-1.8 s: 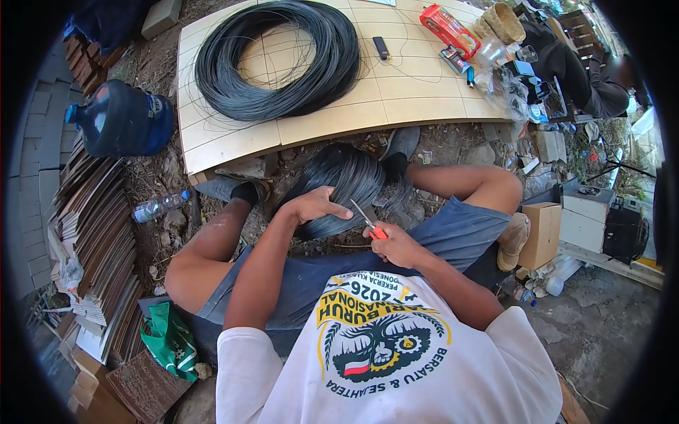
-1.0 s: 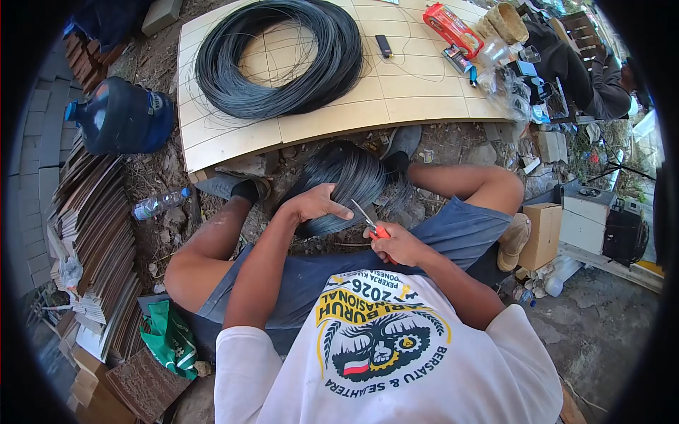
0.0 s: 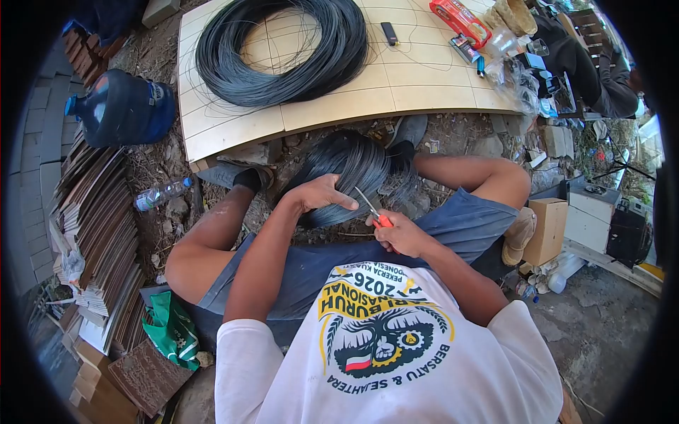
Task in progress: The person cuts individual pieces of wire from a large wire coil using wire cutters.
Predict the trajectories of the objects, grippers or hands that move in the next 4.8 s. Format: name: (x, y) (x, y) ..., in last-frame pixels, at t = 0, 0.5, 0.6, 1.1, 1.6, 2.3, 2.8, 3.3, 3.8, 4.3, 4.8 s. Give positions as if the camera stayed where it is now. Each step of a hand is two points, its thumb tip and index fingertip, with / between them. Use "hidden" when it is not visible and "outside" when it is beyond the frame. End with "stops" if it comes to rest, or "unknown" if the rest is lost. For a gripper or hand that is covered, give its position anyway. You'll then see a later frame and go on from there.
red-handled wire cutters: (379, 216) (376, 216) (376, 216) (381, 212) (380, 208) (381, 204) (375, 204) (375, 212) (377, 208) (380, 206) (394, 226)
fanned bundle of dark wire: (345, 174) (344, 172) (344, 171) (356, 170) (357, 166) (354, 164) (354, 162) (350, 165) (347, 166) (361, 164) (381, 177)
left hand: (357, 210)/(352, 190) (345, 195)/(344, 189) (346, 184)/(350, 188) (352, 231)/(333, 175) (337, 214)/(328, 180) (344, 215)/(332, 176) (356, 206)/(337, 193) (348, 222)/(344, 210) (338, 216)/(330, 182) (339, 201)/(331, 179) (348, 233)/(336, 211)
right hand: (376, 237)/(369, 227) (374, 236)/(367, 225) (373, 236)/(367, 225) (376, 227)/(368, 220) (375, 219)/(367, 217) (377, 220)/(371, 213) (373, 224)/(364, 211) (375, 228)/(370, 215) (365, 221)/(362, 213) (369, 218)/(375, 212) (388, 248)/(378, 222)

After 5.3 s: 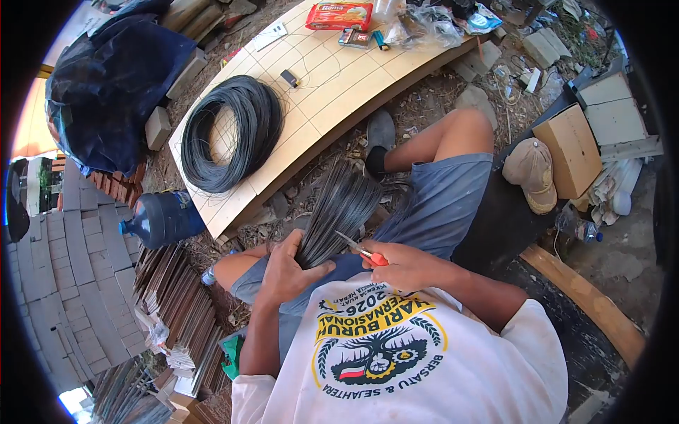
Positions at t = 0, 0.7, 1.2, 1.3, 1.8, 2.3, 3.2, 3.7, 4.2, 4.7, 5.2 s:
red-handled wire cutters: (370, 255) (359, 267) (351, 268) (351, 267) (350, 259) (354, 264) (356, 258) (354, 259) (355, 261) (356, 260) (361, 255)
fanned bundle of dark wire: (342, 208) (318, 221) (309, 216) (308, 214) (312, 205) (313, 210) (314, 210) (315, 211) (315, 211) (318, 212) (307, 214)
left hand: (332, 270)/(318, 243) (323, 285)/(300, 265) (315, 285)/(308, 269) (311, 282)/(307, 269) (308, 268)/(307, 262) (296, 246)/(305, 258) (311, 261)/(314, 262) (314, 265)/(315, 263) (315, 263)/(312, 259) (320, 265)/(318, 264) (319, 263)/(323, 259)
right hand: (374, 276)/(359, 252) (357, 295)/(344, 269) (352, 291)/(341, 277) (354, 289)/(344, 277) (347, 280)/(344, 266) (353, 283)/(348, 272) (359, 282)/(348, 271) (359, 280)/(349, 268) (359, 280)/(351, 269) (359, 282)/(350, 270) (366, 281)/(356, 268)

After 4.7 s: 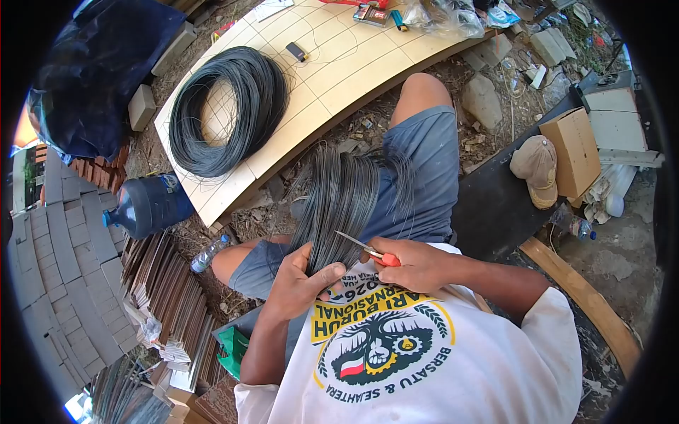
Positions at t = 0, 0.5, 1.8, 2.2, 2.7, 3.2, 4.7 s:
red-handled wire cutters: (379, 255) (383, 249) (381, 255) (381, 257) (359, 252) (302, 275) (340, 280)
fanned bundle of dark wire: (339, 204) (327, 205) (341, 201) (344, 202) (312, 205) (231, 250) (278, 241)
left hand: (345, 264)/(339, 261) (342, 261)/(342, 254) (335, 256)/(335, 258) (343, 263)/(340, 260) (304, 264)/(294, 267) (257, 306)/(257, 311) (296, 305)/(296, 303)
right hand: (384, 279)/(370, 266) (389, 277)/(376, 262) (386, 280)/(369, 266) (383, 279)/(369, 266) (363, 278)/(344, 261) (317, 303)/(294, 291) (351, 303)/(323, 287)

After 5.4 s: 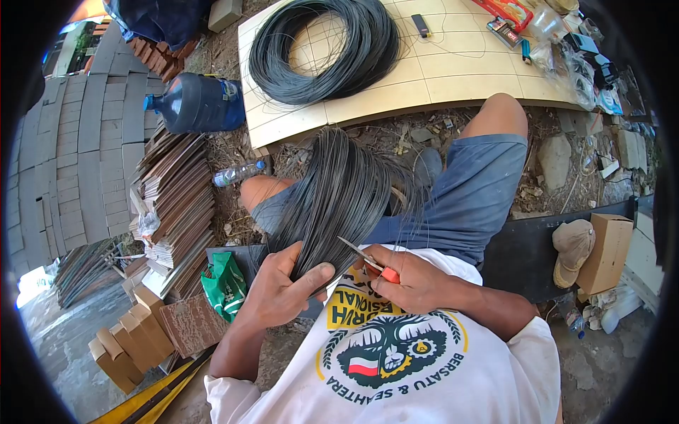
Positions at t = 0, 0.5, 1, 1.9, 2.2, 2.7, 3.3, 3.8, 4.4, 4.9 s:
red-handled wire cutters: (378, 267) (374, 259) (373, 259) (370, 261) (372, 264) (370, 261) (366, 246) (365, 244) (365, 241) (352, 229)
fanned bundle of dark wire: (339, 199) (338, 195) (337, 195) (333, 196) (331, 196) (329, 194) (321, 189) (310, 187) (308, 185) (308, 180)
left hand: (331, 268)/(326, 262) (327, 264)/(321, 255) (323, 262)/(319, 254) (323, 262)/(312, 269) (320, 260)/(309, 267) (317, 258)/(306, 266) (316, 249)/(309, 248) (304, 240)/(304, 236) (304, 240)/(295, 247) (300, 231)/(293, 240)
right hand: (375, 286)/(358, 267) (374, 281)/(354, 255) (372, 281)/(352, 253) (368, 281)/(346, 252) (369, 280)/(353, 257) (368, 283)/(346, 261) (362, 273)/(344, 247) (361, 271)/(345, 246) (361, 267)/(345, 243) (348, 257)/(326, 228)

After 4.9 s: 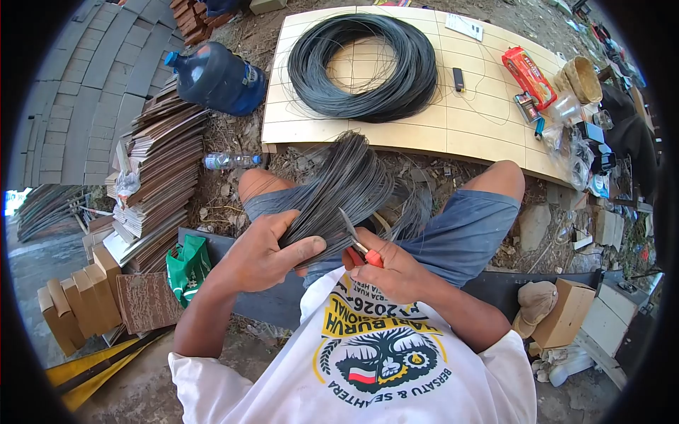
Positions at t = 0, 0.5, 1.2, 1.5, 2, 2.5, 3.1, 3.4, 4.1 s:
left hand: (323, 241)/(308, 248) (315, 239)/(307, 240) (313, 241)/(300, 242) (312, 249)/(304, 242) (316, 251)/(309, 243) (315, 251)/(308, 244) (313, 242)/(302, 235) (313, 251)/(306, 244) (313, 249)/(290, 250)
right hand: (353, 275)/(336, 243) (353, 276)/(338, 245) (349, 276)/(340, 249) (351, 282)/(342, 254) (350, 280)/(335, 241) (351, 279)/(337, 248) (352, 280)/(343, 255) (351, 280)/(338, 254) (352, 283)/(340, 244)

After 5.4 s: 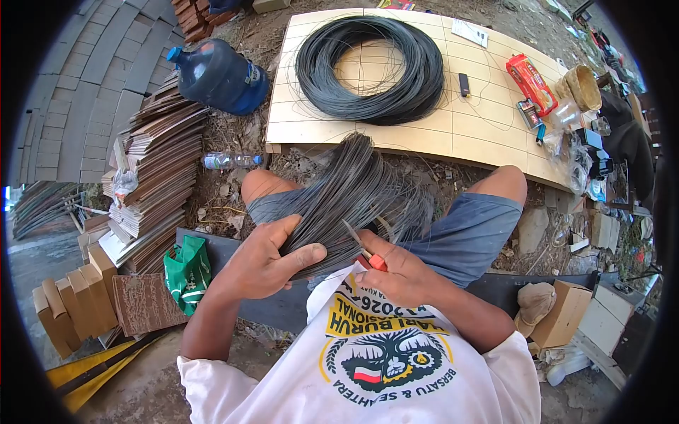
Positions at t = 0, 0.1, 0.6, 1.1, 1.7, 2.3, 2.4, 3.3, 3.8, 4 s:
right hand: (360, 278)/(342, 227) (361, 280)/(342, 235) (365, 282)/(358, 257) (365, 281)/(346, 239) (365, 280)/(351, 241) (361, 278)/(348, 242) (363, 281)/(352, 251) (367, 283)/(351, 241) (367, 288)/(352, 234) (369, 284)/(353, 233)

